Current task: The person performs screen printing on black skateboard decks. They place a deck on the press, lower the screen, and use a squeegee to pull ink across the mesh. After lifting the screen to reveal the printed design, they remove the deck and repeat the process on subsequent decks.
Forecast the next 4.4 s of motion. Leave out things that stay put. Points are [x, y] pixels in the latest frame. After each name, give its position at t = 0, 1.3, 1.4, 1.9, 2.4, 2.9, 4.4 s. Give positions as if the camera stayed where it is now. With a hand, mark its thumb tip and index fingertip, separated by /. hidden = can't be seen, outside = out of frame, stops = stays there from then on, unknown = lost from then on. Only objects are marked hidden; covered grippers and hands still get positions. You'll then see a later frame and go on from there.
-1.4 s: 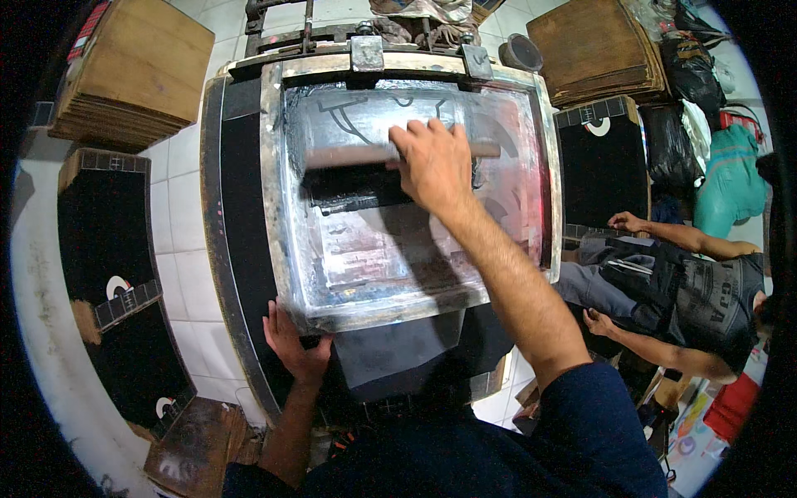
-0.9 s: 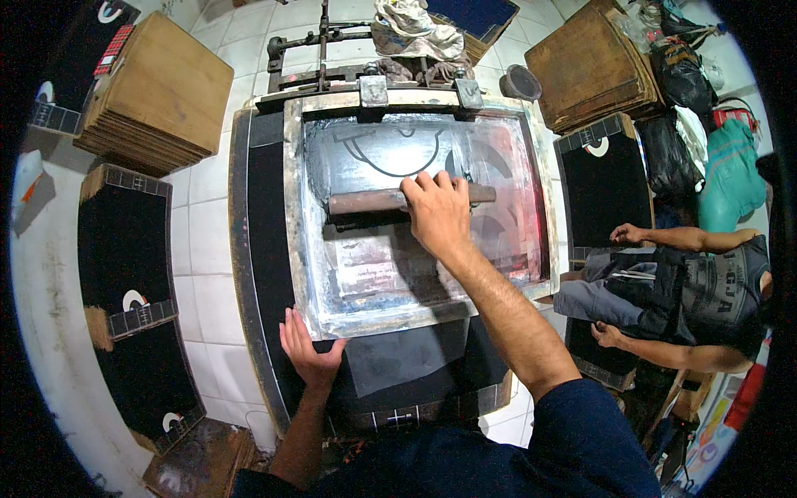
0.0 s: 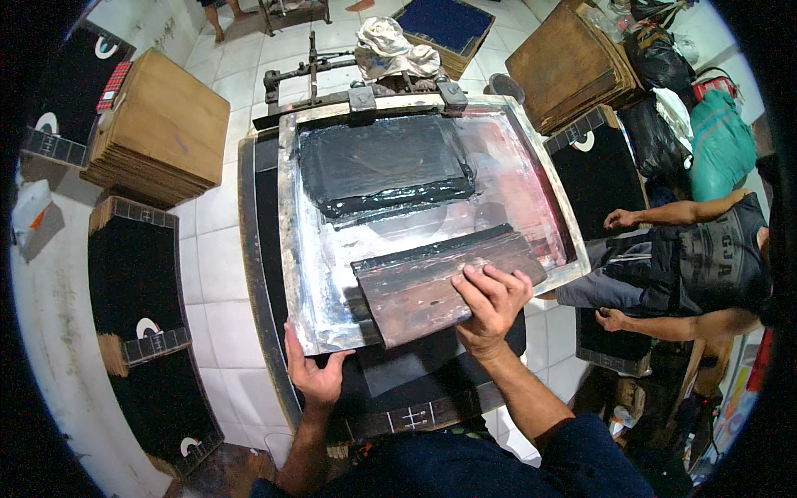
ink-stained printing screen frame: [423, 218] outside outside outside outside outside outside
stained gray-brown rag: [405, 86] [405, 86] [405, 86] [405, 86] [386, 75] [409, 65] outside
left hand: [346, 349]/[282, 319] [368, 90]/[340, 81] [377, 83]/[346, 71] [387, 88]/[368, 79] [330, 80]/[334, 82] [387, 75]/[381, 83] outside

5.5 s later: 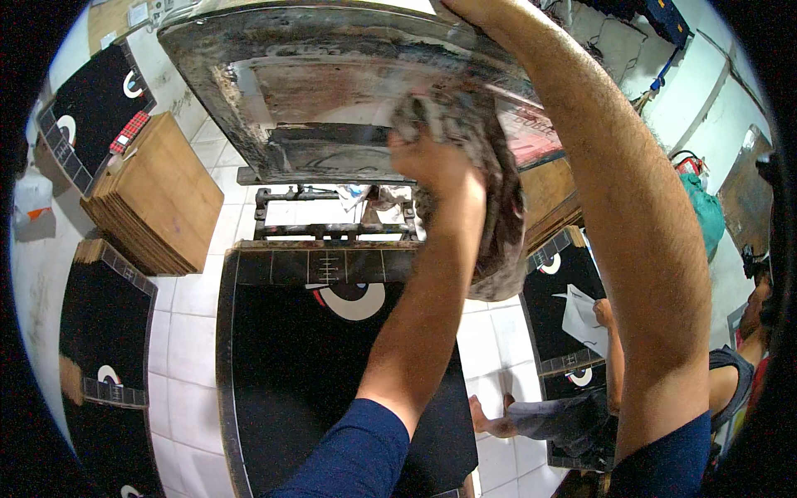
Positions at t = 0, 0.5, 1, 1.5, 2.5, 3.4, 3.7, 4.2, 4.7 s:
ink-stained printing screen frame: [374, 90] [374, 92] [378, 85] [389, 90] [414, 98] [404, 111] stops
stained gray-brown rag: [473, 168] [512, 207] [457, 214] [347, 151] [516, 231] [361, 223] stops
left hand: [421, 99]/[410, 90] [452, 175]/[478, 153] [439, 196]/[468, 165] [456, 38]/[425, 37] [494, 189]/[505, 193] [412, 166]/[344, 151] [420, 136]/[349, 128] [436, 165]/[390, 142] [454, 178]/[427, 160]

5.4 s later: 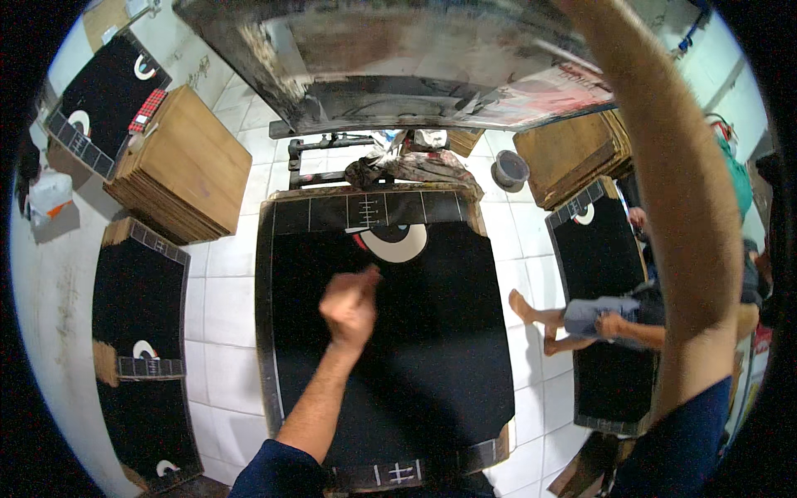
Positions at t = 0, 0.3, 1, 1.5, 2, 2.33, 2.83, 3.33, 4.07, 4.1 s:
wooden squeegee: hidden [454, 170] [407, 280] [405, 272] [394, 215] [400, 241] [402, 277] [396, 237] [402, 287] [402, 287]
ink-stained printing screen frame: [417, 60] [434, 230] [416, 294] stops
left hand: [369, 280]/[372, 274] [240, 381]/[278, 313] [352, 401]/[310, 380] [354, 401]/[313, 373] [353, 404]/[317, 376] [354, 404]/[318, 376] [354, 405]/[318, 376] [352, 401]/[316, 376] [347, 396]/[309, 370] [346, 397]/[309, 371]
right hand: outside [520, 209]/[513, 166] [410, 291]/[402, 273] [404, 283]/[404, 267] [389, 225]/[392, 206] [402, 248]/[397, 236] [408, 275]/[398, 262] [396, 244]/[392, 227] [407, 288]/[397, 276] [408, 289]/[398, 277]

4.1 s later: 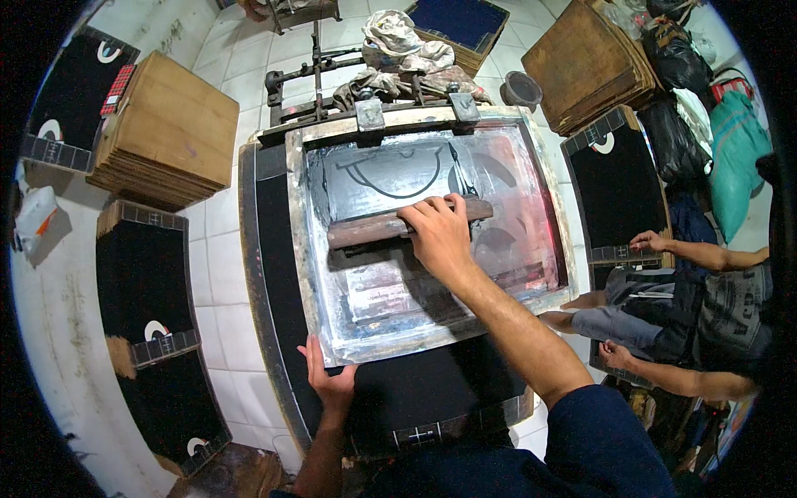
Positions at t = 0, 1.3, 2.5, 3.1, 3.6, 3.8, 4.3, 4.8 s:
wooden squeegee: [410, 224] [418, 211] [408, 186] [441, 286] outside outside hidden hidden
ink-stained printing screen frame: [426, 237] [424, 231] [424, 223] [431, 223] [468, 87] [485, 34] [481, 4] outside
left hand: [356, 357]/[311, 333] [364, 357]/[321, 347] [363, 358]/[322, 348] [364, 350]/[321, 340] [240, 327]/[202, 310] [291, 386]/[293, 393] [341, 434]/[338, 428] [303, 446]/[301, 445]
right hand: [417, 225]/[404, 212] [427, 222]/[416, 201] [423, 193]/[407, 176] [454, 310]/[447, 284] [531, 22]/outside outside unknown

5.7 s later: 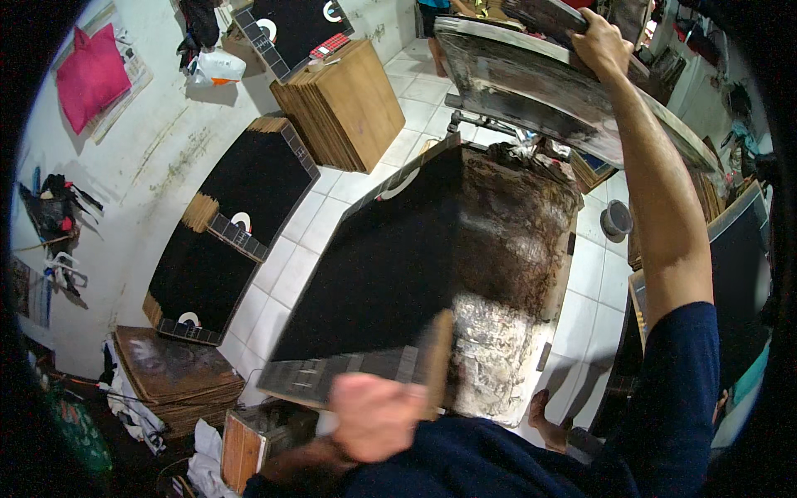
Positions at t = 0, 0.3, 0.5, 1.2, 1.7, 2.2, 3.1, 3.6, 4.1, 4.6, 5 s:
wooden squeegee: [567, 25] [579, 28] [577, 39] [586, 56] hidden hidden hidden hidden hidden [530, 191] [511, 220]
ink-stained printing screen frame: [554, 93] [563, 103] [564, 110] [571, 111] [561, 105] [558, 99] [554, 93] [547, 75] [543, 132] [531, 203] [507, 250]
board with black printed fabric: [374, 280] [408, 286] [415, 282] [409, 270] [454, 309] [459, 298] [466, 291] [469, 280] [466, 278] [458, 289] [458, 289]
left hand: [413, 406]/[417, 399] [493, 420]/[505, 400] [343, 339]/[317, 329] [261, 315]/[269, 327] [333, 332]/[323, 330] [344, 326]/[327, 314] [347, 320]/[327, 306] [486, 205]/[487, 186] [473, 159]/[472, 151] [399, 210]/[431, 207] [415, 296]/[402, 290]
right hand: [570, 28]/[580, 11] [571, 39]/[578, 24] [570, 46]/[578, 33] [586, 51]/[605, 31] [582, 50]/[596, 34] [581, 31]/[593, 17] [581, 22]/[591, 9] [577, 9]/outside unknown

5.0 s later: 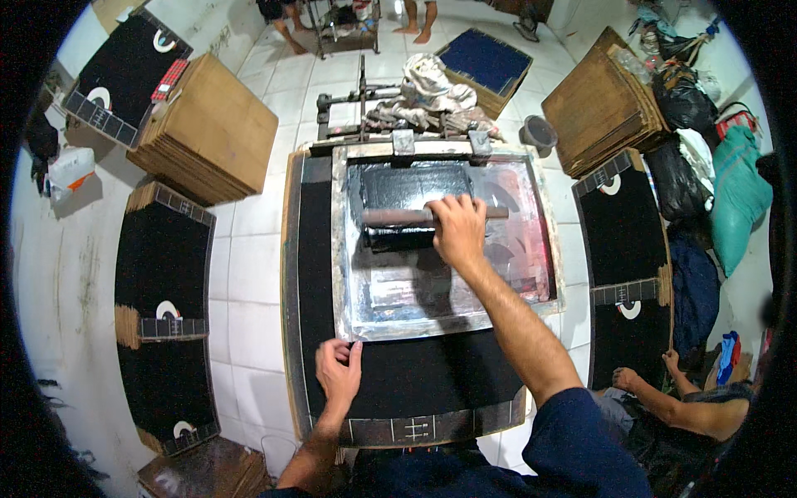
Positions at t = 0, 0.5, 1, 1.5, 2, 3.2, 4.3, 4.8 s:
wooden squeegee: [435, 218] [429, 212] [433, 230] [419, 161] [417, 164] [423, 167] [417, 163] [432, 233]
left hand: [363, 345]/[347, 342] [377, 350]/[329, 317] [377, 349]/[330, 314] [378, 353]/[334, 319] [377, 354]/[334, 318] [366, 352]/[322, 320] [374, 355]/[331, 320] [374, 350]/[333, 316]
right hand: [437, 224]/[431, 209] [424, 218]/[427, 201] [434, 238]/[430, 222] [418, 174]/[416, 157] [418, 170]/[416, 157] [422, 164]/[419, 162] [417, 174]/[415, 159] [437, 236]/[429, 225]

